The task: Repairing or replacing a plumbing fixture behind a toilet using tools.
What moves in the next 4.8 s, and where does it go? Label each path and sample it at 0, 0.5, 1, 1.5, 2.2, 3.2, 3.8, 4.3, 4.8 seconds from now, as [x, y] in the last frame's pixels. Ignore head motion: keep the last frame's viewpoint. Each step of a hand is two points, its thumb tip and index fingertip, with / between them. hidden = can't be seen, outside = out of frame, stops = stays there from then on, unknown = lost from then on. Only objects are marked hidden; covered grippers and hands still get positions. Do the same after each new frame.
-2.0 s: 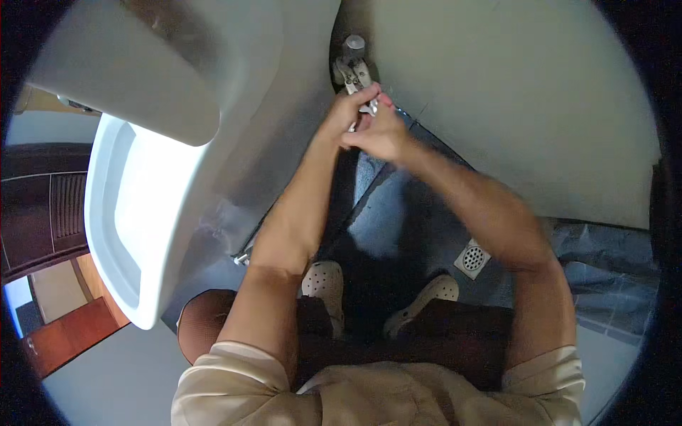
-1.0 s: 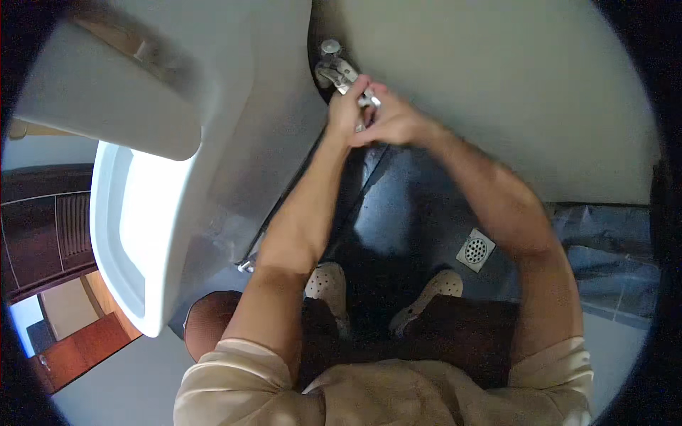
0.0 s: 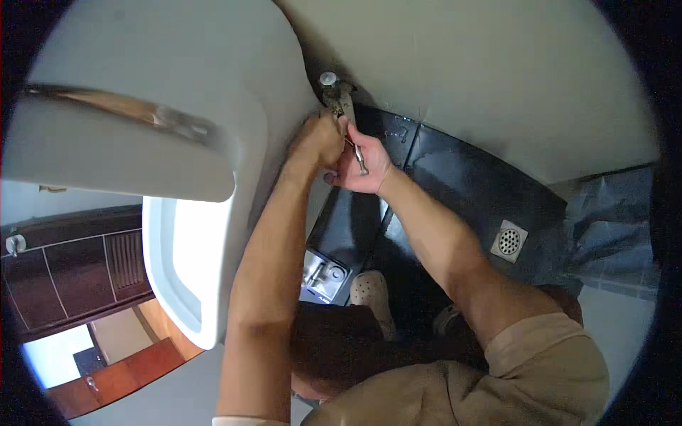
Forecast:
silver locking pliers: [344, 117] [341, 112] [348, 114] [344, 109] [348, 106] [357, 102] [354, 104] [351, 104] [340, 108]
left hand: [342, 129]/[334, 130] [356, 186]/[355, 153] [379, 188]/[374, 156] [370, 176]/[369, 145] [368, 185]/[365, 148] [369, 196]/[367, 156] [357, 195]/[356, 155] [360, 187]/[356, 148] [358, 190]/[352, 151]
right hand: [351, 125]/[336, 137] [338, 117]/[318, 130] [342, 131]/[326, 130] [340, 120]/[325, 124] [346, 113]/[334, 124] [359, 109]/[354, 122] [355, 112]/[355, 124] [351, 116]/[353, 128] [333, 115]/[331, 128]

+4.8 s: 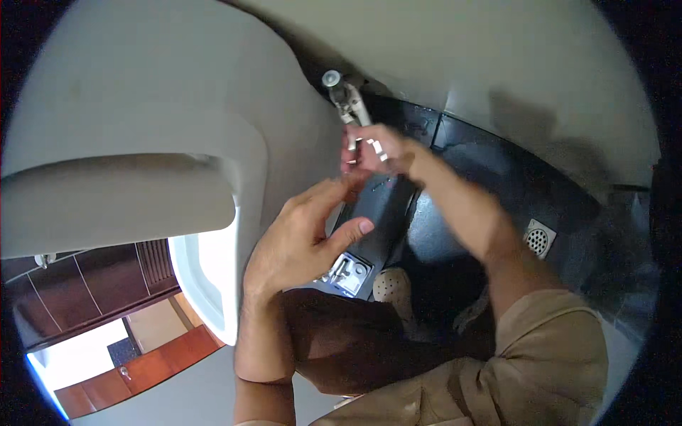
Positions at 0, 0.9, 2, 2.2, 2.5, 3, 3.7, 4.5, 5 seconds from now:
silver locking pliers: [356, 117] [349, 122] [343, 126] [373, 113] [345, 123] [342, 123] [364, 121] [342, 127] [347, 123]
right hand: [350, 125]/[347, 139] [337, 128]/[333, 138] [331, 131]/[328, 139] [367, 123]/[368, 134] [331, 133]/[328, 143] [331, 130]/[327, 145] [358, 127]/[359, 141] [333, 132]/[327, 143] [340, 134]/[334, 144]

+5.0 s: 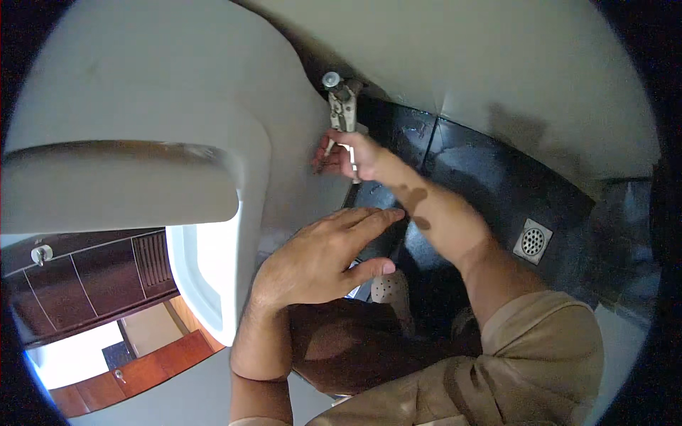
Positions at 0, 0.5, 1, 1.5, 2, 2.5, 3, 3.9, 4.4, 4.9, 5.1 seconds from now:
silver locking pliers: [342, 122] [341, 121] [379, 121] [384, 208] [396, 219] stops
left hand: [388, 267]/[396, 218] [386, 265]/[392, 215] [367, 192]/[358, 145] [329, 107]/[330, 74] [324, 93]/[321, 87] [344, 88]/[338, 89] [337, 88]/[333, 84] [339, 101]/[330, 96] [338, 93]/[330, 84] [337, 97]/[328, 88] [331, 97]/[324, 91]
right hand: [336, 135]/[330, 144] [334, 135]/[331, 146] [382, 133]/[362, 143] [395, 208]/[400, 200] [361, 133]/[360, 117] [352, 94]/[346, 95] [331, 110]/[341, 95] [336, 115]/[343, 102] [329, 110]/[332, 84] [334, 114]/[339, 95] [336, 115]/[333, 102]

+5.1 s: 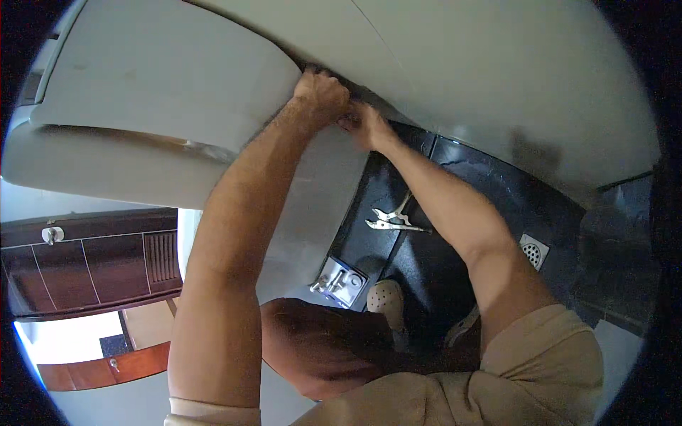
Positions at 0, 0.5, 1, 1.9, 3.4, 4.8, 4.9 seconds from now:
old chrome angle valve: hidden hidden [319, 143] [278, 209] [454, 203] [437, 216] [437, 216]
left hand: [335, 106]/[329, 101] [341, 99]/[339, 91] [313, 153]/[315, 147] [328, 181]/[331, 156] [378, 172]/[374, 155] [320, 293]/[315, 278] [322, 296]/[317, 282]
right hand: [341, 123]/[339, 112] [346, 111]/[341, 94] [352, 136]/[340, 125] [354, 175]/[344, 166] [457, 199]/[457, 191] [415, 244]/[407, 232] [415, 243]/[407, 232]

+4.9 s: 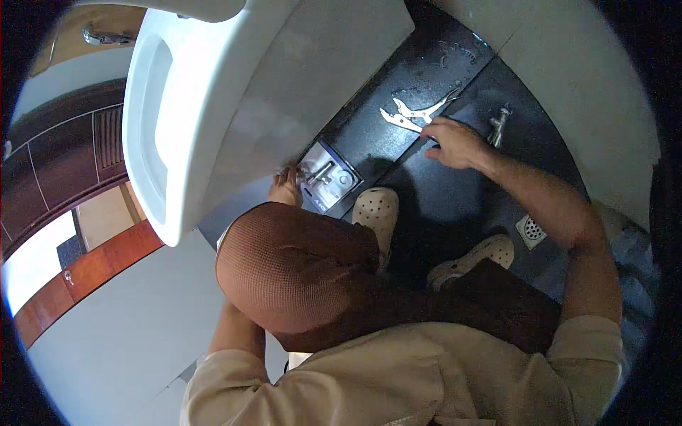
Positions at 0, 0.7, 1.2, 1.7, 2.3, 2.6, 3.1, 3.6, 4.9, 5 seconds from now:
new steel valve with white-taped thread: [299, 173] [316, 160] [343, 99] [401, 22] outside outside outside stops
left hand: [297, 185]/[294, 167] [306, 149]/[324, 150] [316, 63]/[357, 91] unknown
right hand: [433, 152]/[427, 136] [372, 146]/[342, 107] [409, 112]/[380, 69] [463, 63]/[443, 1] [470, 7]/outside outside outside outside outside outside

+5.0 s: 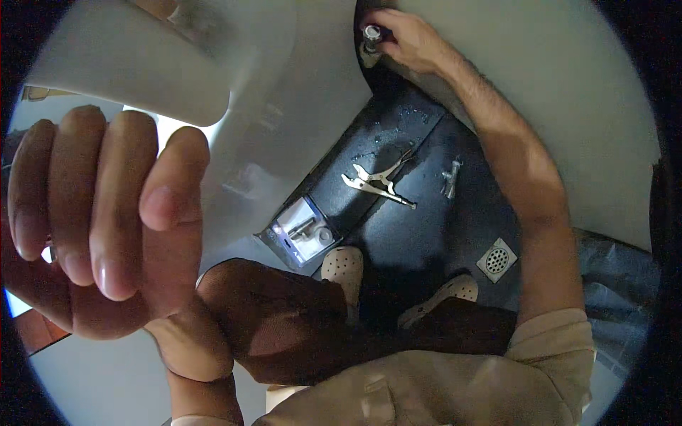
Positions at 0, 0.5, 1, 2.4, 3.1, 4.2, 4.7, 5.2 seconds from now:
left hand: [34, 274]/[27, 244] [53, 248]/[39, 224] [63, 188]/[56, 206] [43, 154]/[74, 198] [53, 145]/[89, 198] [67, 138]/[108, 184] [74, 139]/[121, 187] unknown
right hand: [378, 41]/[369, 25] [381, 38]/[374, 26] [379, 42]/[384, 31] [368, 42]/[376, 29] [380, 39]/[379, 28] [370, 52]/[380, 36] [381, 57]/[370, 24] [368, 50]/[373, 30]

